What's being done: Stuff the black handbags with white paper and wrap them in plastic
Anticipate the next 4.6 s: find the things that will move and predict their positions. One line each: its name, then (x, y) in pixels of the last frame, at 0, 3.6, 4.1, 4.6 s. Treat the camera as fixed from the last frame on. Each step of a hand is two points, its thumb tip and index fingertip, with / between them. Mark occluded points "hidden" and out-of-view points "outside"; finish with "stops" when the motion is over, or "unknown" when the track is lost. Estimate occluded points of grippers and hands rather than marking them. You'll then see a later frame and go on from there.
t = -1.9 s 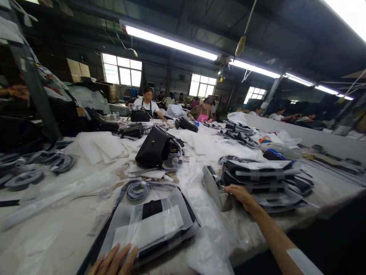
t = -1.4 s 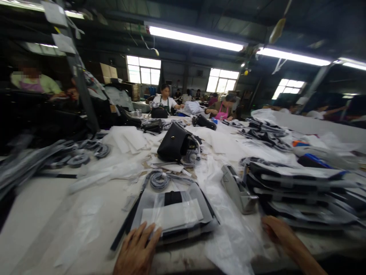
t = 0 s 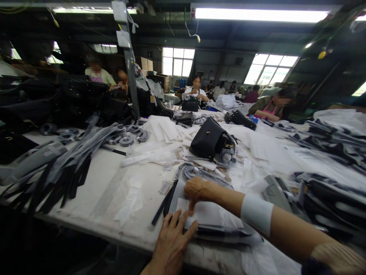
black handbag with gold clasp: (208, 139) hidden (212, 138) (199, 199)

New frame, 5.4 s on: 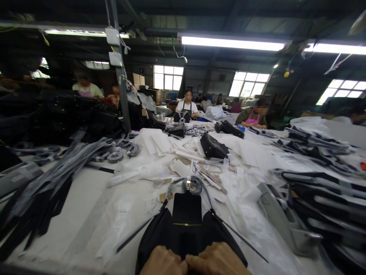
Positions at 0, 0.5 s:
left hand: (180, 260)/(180, 267) (181, 249)/(197, 236)
right hand: (194, 271)/(192, 263) (196, 204)/(193, 195)

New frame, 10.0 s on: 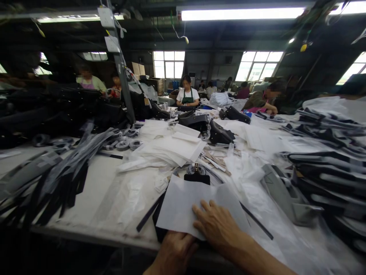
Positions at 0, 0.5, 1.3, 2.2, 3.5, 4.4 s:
thin white wrapping sheet: (197, 208) (197, 209) (200, 208) (199, 209) (200, 214) (200, 222)
right hand: (197, 220)/(194, 209) (199, 230)/(191, 208) (199, 215)/(200, 215) (205, 202)/(201, 206) (203, 183)/(206, 173) (198, 199)/(201, 201)

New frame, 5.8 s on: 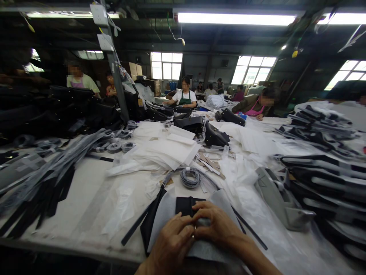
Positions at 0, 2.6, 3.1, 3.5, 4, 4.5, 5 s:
folded white foam pad: (182, 133) (178, 132) (183, 217) (185, 230) (190, 227) (191, 229) (197, 229)
right hand: (193, 234)/(192, 224) (192, 141)/(187, 135) (209, 232)/(193, 219) (207, 244)/(195, 237) (192, 236)/(185, 219) (185, 254)/(183, 219) (185, 259)/(181, 219)

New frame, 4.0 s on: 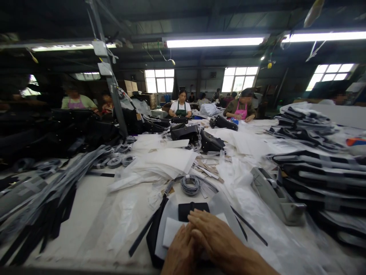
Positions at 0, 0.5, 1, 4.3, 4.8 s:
folded white foam pad: (193, 231) (195, 236) (200, 235) (195, 225) (198, 225)
left hand: (197, 247)/(203, 232) (175, 196)/(173, 194) (190, 211)/(194, 203) (187, 237)/(204, 225) (193, 244)/(206, 229)
right hand: (196, 242)/(189, 226) (192, 264)/(187, 228) (192, 268)/(186, 228) unknown

